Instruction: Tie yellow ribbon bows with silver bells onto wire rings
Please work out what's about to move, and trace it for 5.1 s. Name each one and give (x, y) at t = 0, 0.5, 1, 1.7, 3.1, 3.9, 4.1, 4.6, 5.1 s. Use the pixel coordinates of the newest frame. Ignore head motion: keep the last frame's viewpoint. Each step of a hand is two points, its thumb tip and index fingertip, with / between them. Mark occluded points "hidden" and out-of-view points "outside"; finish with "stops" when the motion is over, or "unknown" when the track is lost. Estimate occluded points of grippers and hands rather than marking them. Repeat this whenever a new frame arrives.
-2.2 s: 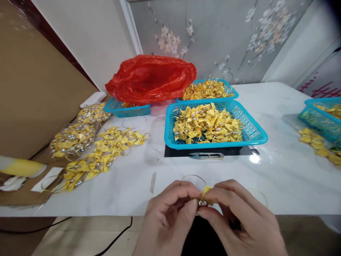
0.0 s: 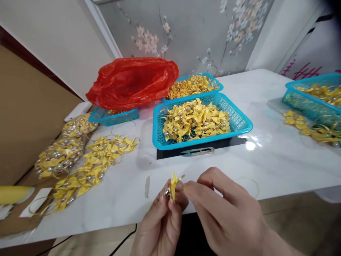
yellow ribbon bow with silver bell on wire ring: (173, 187) (178, 192) (189, 204) (188, 193) (190, 195) (191, 198) stops
left hand: (175, 198)/(171, 180) (175, 198)/(169, 183) (186, 215)/(184, 201) (181, 193)/(187, 191) (184, 190)/(190, 183) (186, 194)/(196, 195) (187, 194)/(195, 200) (186, 192)/(193, 189) (185, 195)/(192, 190)
right hand: (194, 197)/(178, 189) (203, 188)/(186, 194) (204, 197)/(186, 204) (197, 200)/(186, 206) (198, 194)/(189, 207) (198, 197)/(188, 206) (196, 199)/(188, 206) (194, 199)/(188, 210) (193, 201)/(187, 207)

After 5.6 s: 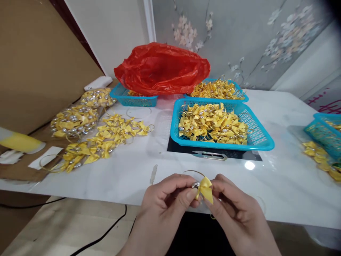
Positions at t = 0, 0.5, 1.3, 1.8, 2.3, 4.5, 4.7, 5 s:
left hand: (199, 189)/(206, 182) (196, 184)/(201, 183) (201, 191)/(209, 190) (203, 196)/(209, 193) (203, 199)/(208, 191) (192, 190)/(204, 184) (191, 189)/(201, 184) (188, 188)/(199, 184)
right hand: (205, 194)/(197, 199) (208, 192)/(198, 200) (211, 190)/(201, 194) (219, 189)/(212, 180) (212, 193)/(211, 181) (234, 201)/(214, 195) (237, 200)/(214, 197) (233, 196)/(212, 194)

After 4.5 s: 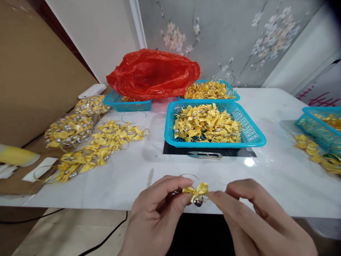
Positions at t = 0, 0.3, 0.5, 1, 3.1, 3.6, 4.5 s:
yellow ribbon bow with silver bell on wire ring: (197, 194) (195, 194) (193, 193) (194, 192) (197, 192) (199, 204) (196, 218)
left hand: (186, 192)/(196, 185) (185, 192)/(193, 185) (182, 191)/(192, 186) (184, 190)/(194, 187) (186, 193)/(197, 196) (184, 193)/(196, 203) (201, 211)/(201, 215)
right hand: (226, 200)/(206, 196) (228, 199)/(207, 197) (225, 195)/(205, 194) (226, 197)/(203, 194) (206, 194)/(206, 194) (201, 189)/(198, 200) (275, 127)/(286, 128)

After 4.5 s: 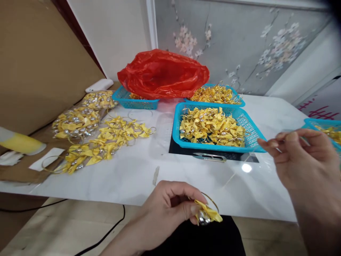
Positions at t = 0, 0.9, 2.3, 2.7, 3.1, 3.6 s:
yellow ribbon bow with silver bell on wire ring: (206, 213) (212, 205) (209, 198) (207, 203) (208, 201) (200, 205)
left hand: (212, 206)/(211, 210) (214, 197)/(207, 199) (209, 196)/(208, 193) (214, 213)/(210, 199) (220, 235)/(210, 190) (210, 214)/(209, 204)
right hand: (283, 133)/(293, 135) (243, 201)/(238, 198) (216, 198)/(212, 215) (214, 204)/(214, 217) (215, 201)/(214, 220) (213, 195)/(209, 199)

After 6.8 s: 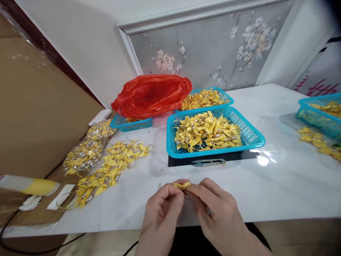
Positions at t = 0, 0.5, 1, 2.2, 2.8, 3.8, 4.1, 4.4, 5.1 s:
yellow ribbon bow with silver bell on wire ring: (182, 187) (185, 189) (186, 190) (186, 198) (186, 189) (177, 189) (182, 199) (187, 203) (189, 206)
metal thread snips: (209, 162) (209, 162) (209, 162) (209, 162) (209, 162) (209, 162) (209, 162) (210, 166) (206, 202)
left hand: (183, 190)/(184, 202) (181, 187)/(184, 200) (181, 188)/(185, 201) (180, 190)/(178, 205) (188, 184)/(172, 200) (179, 189)/(178, 187) (185, 199)/(183, 191) (187, 205)/(191, 198) (195, 209)/(195, 201)
right hand: (197, 193)/(183, 191) (199, 193)/(186, 193) (199, 195)/(186, 197) (274, 146)/(283, 147) unknown

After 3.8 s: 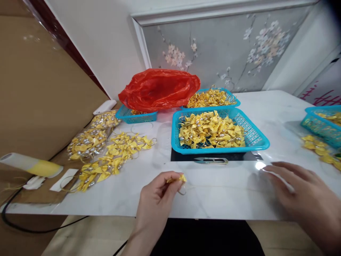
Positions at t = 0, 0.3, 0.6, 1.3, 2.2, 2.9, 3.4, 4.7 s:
yellow ribbon bow with silver bell on wire ring: (180, 180) (185, 189) (189, 193) (191, 197) (191, 198) (192, 195) (193, 196) (192, 199)
metal thread snips: (211, 161) (211, 161) (213, 162) (209, 193) (206, 197) (211, 194) (207, 196) (220, 168)
left hand: (182, 180)/(181, 178) (187, 189)/(187, 182) (189, 196)/(195, 188) (196, 200)/(196, 193) (200, 203)/(202, 196) (198, 197)/(200, 191) (199, 199)/(201, 193) (195, 202)/(204, 206)

